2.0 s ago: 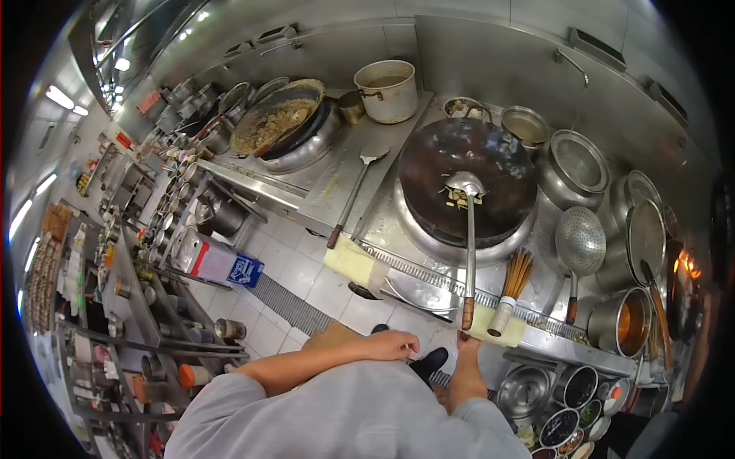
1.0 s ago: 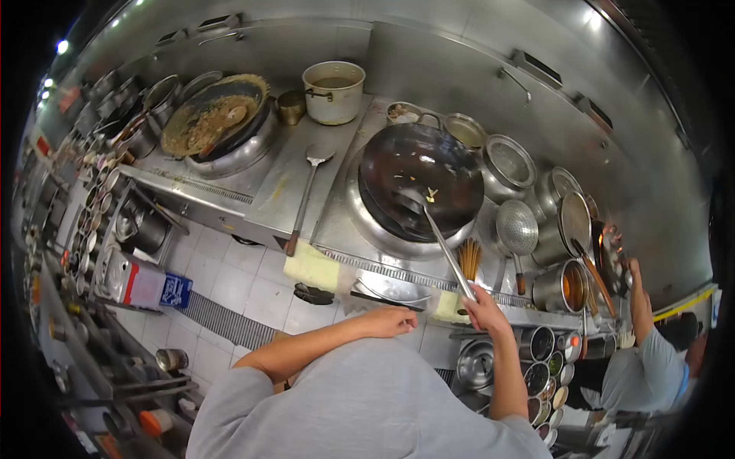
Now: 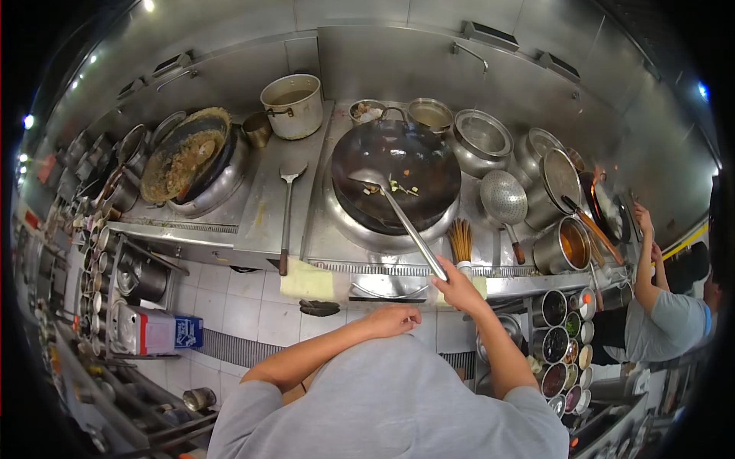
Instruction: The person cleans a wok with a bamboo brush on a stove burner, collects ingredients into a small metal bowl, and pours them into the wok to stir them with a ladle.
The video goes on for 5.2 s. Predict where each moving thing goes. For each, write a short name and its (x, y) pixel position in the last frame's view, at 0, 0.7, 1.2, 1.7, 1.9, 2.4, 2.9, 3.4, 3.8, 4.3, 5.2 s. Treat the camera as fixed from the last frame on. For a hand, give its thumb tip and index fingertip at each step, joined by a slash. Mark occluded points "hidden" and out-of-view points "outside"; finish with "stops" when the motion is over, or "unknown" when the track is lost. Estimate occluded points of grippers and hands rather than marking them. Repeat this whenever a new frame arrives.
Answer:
long steel ladle with wooden grip: (401, 216) (437, 150) (294, 85) (276, 96) (274, 97) (303, 91) (415, 172) (449, 202) (450, 201) (429, 188) (358, 143)
left hand: (415, 323)/(417, 318) (405, 320)/(404, 319) (289, 280)/(294, 274) (224, 267)/(230, 263) (232, 270)/(238, 266) (279, 271)/(286, 268) (366, 268)/(380, 249) (391, 247)/(400, 220) (388, 249)/(396, 220) (361, 275)/(373, 259) (320, 318)/(334, 313)
right hand: (434, 278)/(439, 256) (442, 214)/(446, 194) (303, 101)/(306, 101) (271, 102)/(272, 100) (271, 89)/(273, 90) (313, 102)/(308, 109) (418, 204)/(422, 207) (452, 239)/(455, 239) (455, 240)/(459, 239) (426, 234)/(429, 222) (359, 175)/(360, 170)

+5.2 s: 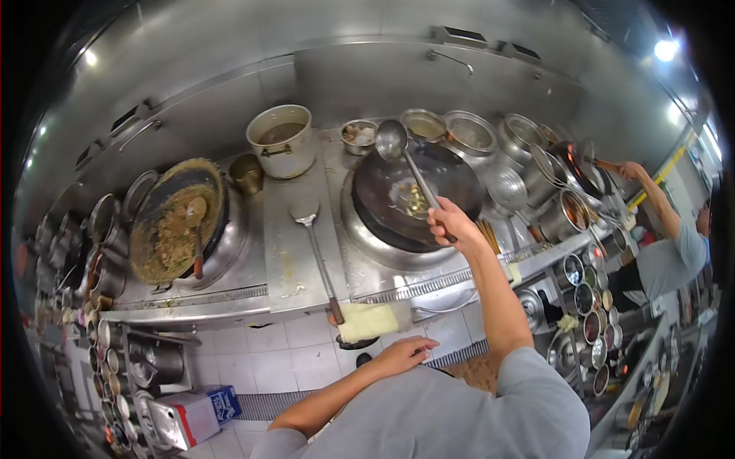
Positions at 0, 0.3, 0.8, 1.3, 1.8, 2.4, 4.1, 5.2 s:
long steel ladle with wooden grip: (416, 174) (446, 203) (575, 253) (604, 326) (599, 329) (600, 326) (497, 213) (596, 296)
left hand: (427, 353)/(436, 342) (452, 362)/(461, 353) (524, 376)/(528, 370) (552, 377)/(553, 372) (554, 380)/(555, 374) (541, 373)/(544, 368) (472, 278)/(477, 257) (556, 350)/(555, 345)
right hand: (431, 208)/(427, 202) (463, 247)/(468, 223) (553, 318)/(556, 305) (585, 350)/(589, 346) (581, 355)/(586, 350) (587, 342)/(586, 337) (500, 268)/(508, 248) (583, 323)/(588, 315)

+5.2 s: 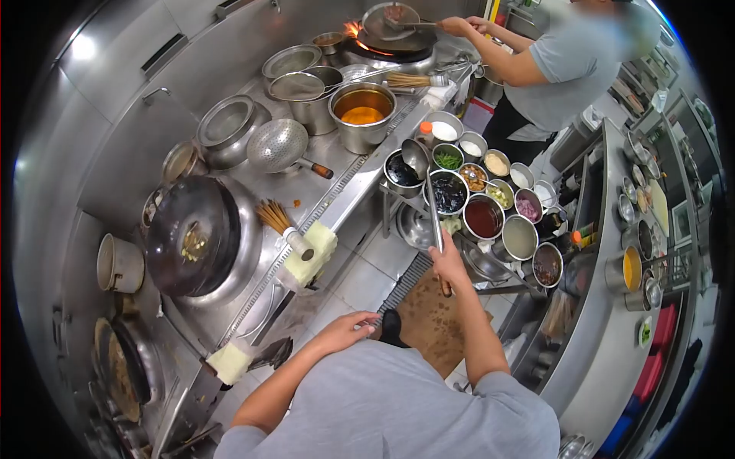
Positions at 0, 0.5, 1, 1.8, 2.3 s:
long steel ladle with wooden grip: (431, 197) (431, 189) (192, 243) (201, 251) (201, 251)
left hand: (372, 327)/(378, 313) (365, 334)/(371, 321) (297, 348)/(305, 334) (273, 323)/(278, 312) (283, 316)/(286, 307)
right hand: (431, 246)/(440, 225) (430, 241)/(435, 225) (228, 279)/(226, 253) (328, 173)/(337, 161) (324, 169)/(330, 168)

